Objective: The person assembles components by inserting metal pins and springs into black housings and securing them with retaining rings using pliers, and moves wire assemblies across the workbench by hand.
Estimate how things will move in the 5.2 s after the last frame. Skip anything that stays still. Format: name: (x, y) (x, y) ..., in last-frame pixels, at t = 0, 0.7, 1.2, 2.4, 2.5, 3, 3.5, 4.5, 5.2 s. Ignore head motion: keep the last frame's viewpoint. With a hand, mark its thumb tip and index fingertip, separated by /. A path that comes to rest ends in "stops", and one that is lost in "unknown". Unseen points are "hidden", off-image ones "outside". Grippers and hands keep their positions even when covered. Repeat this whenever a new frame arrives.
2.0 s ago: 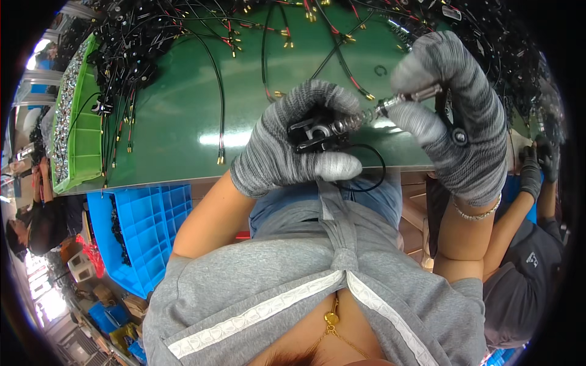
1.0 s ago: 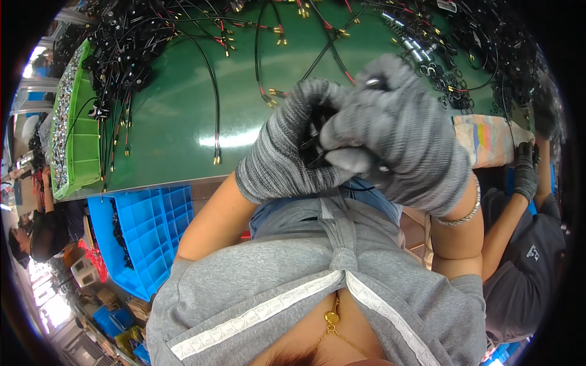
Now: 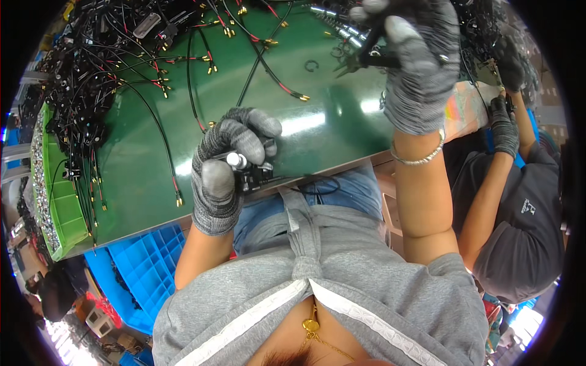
black housing with cable: (252, 172) (238, 166) (236, 160) (250, 162) (248, 161) (258, 158) (267, 157) (277, 160) (270, 161)
metal pin with spring: (237, 161) (225, 164) (220, 164) (236, 166) (234, 165) (266, 158) (277, 152) (288, 153) (275, 159)
black-handled ring pliers: (368, 57) (345, 48) (343, 45) (357, 43) (357, 44) (347, 62) (269, 139) (266, 135) (355, 137)
black retaining ring: (311, 66) (311, 66) (308, 65) (332, 68) (331, 67) (310, 99) (265, 156) (266, 156) hidden
left hand: (218, 169)/(256, 162) (260, 167)/(265, 162) (251, 171)/(249, 141) (264, 180)/(263, 140) (260, 174)/(260, 140) (285, 180)/(265, 124) (316, 185)/(282, 128) (316, 171)/(291, 128) (304, 170)/(282, 131)
right hand: (395, 19)/outside (372, 14)/outside (370, 11)/outside stops

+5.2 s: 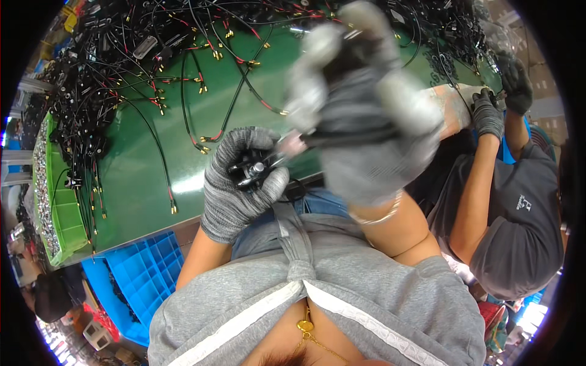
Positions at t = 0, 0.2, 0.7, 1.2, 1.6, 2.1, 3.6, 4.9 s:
black housing with cable: (254, 170) (251, 168) (254, 175) (249, 176) (252, 187) (247, 164) (259, 185) hidden
black-handled ring pliers: (309, 139) hidden hidden hidden hidden hidden (275, 164) (386, 147)
black plastic cap: hidden hidden hidden (252, 166) (266, 178) (246, 145) hidden hidden
left hand: (285, 178)/(264, 143) (289, 179)/(266, 141) (292, 194)/(257, 144) (282, 187)/(264, 139) (289, 195)/(281, 156) (234, 139)/(242, 110) (286, 227)/(266, 160) unknown
right hand: (412, 95)/(339, 9) (423, 18)/(425, 5) (371, 33)/(372, 26) (261, 168)/(253, 141) (276, 169)/(269, 152) (258, 154)/(256, 136) (395, 225)/outside (430, 108)/(412, 64)

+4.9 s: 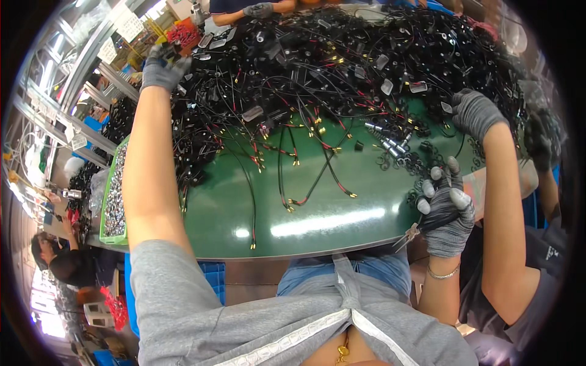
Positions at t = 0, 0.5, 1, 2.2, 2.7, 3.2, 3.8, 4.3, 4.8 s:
black-handled ring pliers: (424, 225) (443, 201) hidden hidden hidden hidden hidden hidden hidden
bunch of wired black housings: hidden hidden hidden (467, 48) (479, 42) outside (393, 119) (426, 101) (342, 104)
black cables with red and gold tips: (307, 165) (307, 165) (307, 165) (307, 165) (307, 165) (307, 165) (307, 165) (304, 133) (295, 128)
left hand: (157, 46)/(167, 46) (252, 166)/(253, 156) (252, 216)/(233, 197) (250, 222)/(243, 214) (250, 224)/(244, 217) (255, 212)/(248, 207) (312, 216)/(311, 196) (299, 146)/(308, 131) (279, 134)/(281, 126)
right hand: (458, 194)/(449, 159) (451, 168)/(449, 142) (418, 31)/(433, 18) (472, 44)/(475, 42) (468, 25)/(476, 24) unknown

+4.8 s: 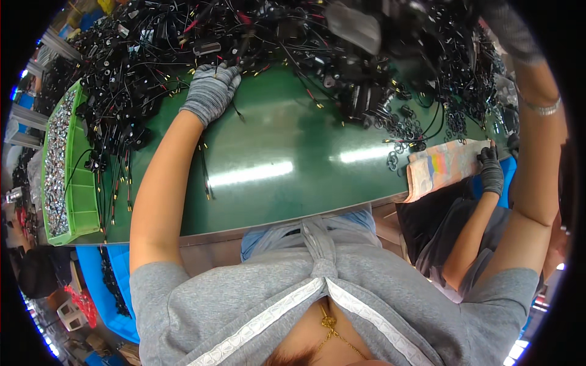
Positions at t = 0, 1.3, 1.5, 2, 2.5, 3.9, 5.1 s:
bunch of wired black housings: (380, 59) (340, 134) (330, 127) (338, 116) (247, 86) (166, 119) (202, 130)
left hand: (230, 81)/(232, 71) (280, 84)/(285, 52) (277, 57)/(284, 38) (268, 37)/(273, 23) (183, 103)/(186, 81) (201, 178)/(169, 146) (93, 278)/(94, 249)
right hand: outside (388, 87)/(375, 53) (379, 106)/(374, 69) (388, 72)/(368, 46) outside (110, 76)/(119, 66) (373, 106)/(376, 100)

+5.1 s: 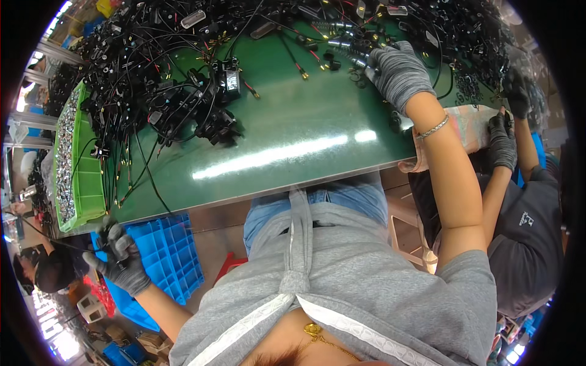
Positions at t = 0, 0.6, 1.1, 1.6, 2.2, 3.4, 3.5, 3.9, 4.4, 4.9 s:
black housing with cable: (115, 249) (300, 137) (295, 140) (279, 129) (262, 119) (275, 134) (276, 134) (291, 140) (289, 148) (292, 149)
metal pin with spring: (361, 62) (376, 53) (323, 125) hidden hidden (265, 133) (268, 133) (285, 137) (276, 147) (277, 146)
left hand: (92, 252)/(94, 224) (332, 157)/(296, 99) (330, 164)/(299, 106) (286, 170)/(263, 128) (298, 151)/(265, 100) (291, 153)/(260, 101) (298, 154)/(264, 101) (305, 150)/(282, 124) (276, 140)/(282, 133) (283, 144)/(281, 137)
right hand: (373, 69)/(376, 63) (377, 55)/(378, 45) (350, 123)/(346, 99) unknown

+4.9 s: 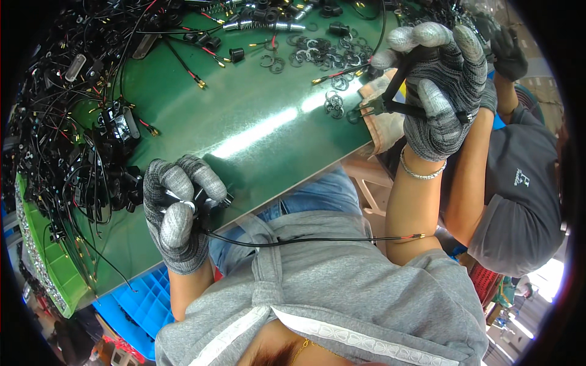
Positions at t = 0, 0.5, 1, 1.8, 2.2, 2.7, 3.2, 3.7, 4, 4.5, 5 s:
black-handled ring pliers: (390, 102) (386, 101) (388, 101) (382, 102) (383, 106) (226, 167) (142, 242) (236, 151) (266, 128) (304, 144) (196, 188)
black housing with cable: (199, 203) (202, 199) (200, 200) (201, 197) (202, 202) (211, 194) (211, 198) (221, 190) (212, 191) (227, 189) (230, 187)
metal pin with spring: (183, 203) (175, 207) (173, 210) hidden hidden (206, 185) (208, 192) (222, 179) (209, 183) (224, 181) (234, 178)
black retaining ring: (353, 116) (353, 116) (353, 116) (353, 116) (349, 118) (190, 208) (180, 216) hidden hidden hidden hidden
left hand: (181, 210)/(185, 188) (199, 204)/(188, 168) (201, 206)/(184, 171) (196, 205)/(188, 167) (195, 201)/(195, 163) (183, 210)/(194, 128) (161, 203)/(206, 141) (167, 175)/(210, 138) (158, 177)/(204, 141) (191, 170)/(213, 139) (275, 211)/(235, 136)
right hand: (431, 94)/(460, 29) (428, 91)/(457, 28) (436, 88)/(463, 28) (421, 85)/(434, 9) (456, 83)/(420, 17) unknown

